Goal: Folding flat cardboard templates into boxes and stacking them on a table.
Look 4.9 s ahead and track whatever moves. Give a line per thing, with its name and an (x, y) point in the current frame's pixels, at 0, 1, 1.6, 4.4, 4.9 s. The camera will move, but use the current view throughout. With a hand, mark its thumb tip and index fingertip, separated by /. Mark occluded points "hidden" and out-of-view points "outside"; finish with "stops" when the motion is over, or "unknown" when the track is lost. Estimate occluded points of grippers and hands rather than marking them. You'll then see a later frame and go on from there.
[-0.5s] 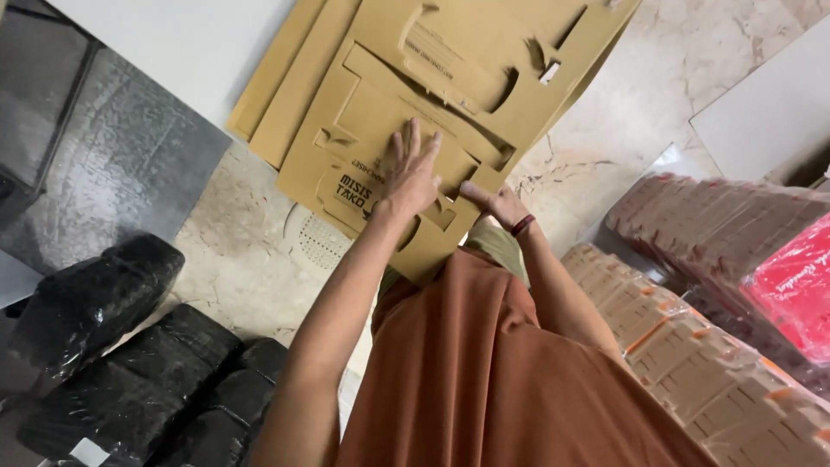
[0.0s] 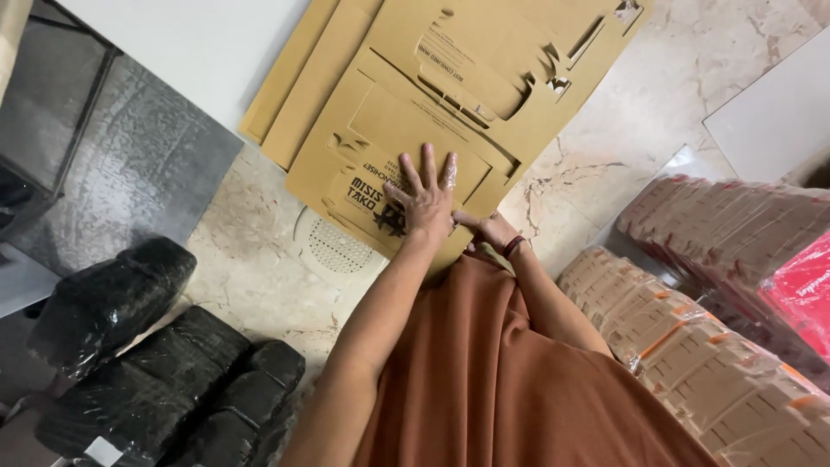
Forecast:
stack of die-cut brown cardboard sheets: (460, 110) (460, 122) (473, 100) outside outside
left hand: (447, 221)/(450, 158) (428, 204)/(438, 160) (457, 271)/(433, 213) (265, 176)/(278, 170) (165, 131)/(178, 145)
right hand: (455, 223)/(460, 219) (441, 219)/(449, 221) (450, 221)/(467, 253) unknown

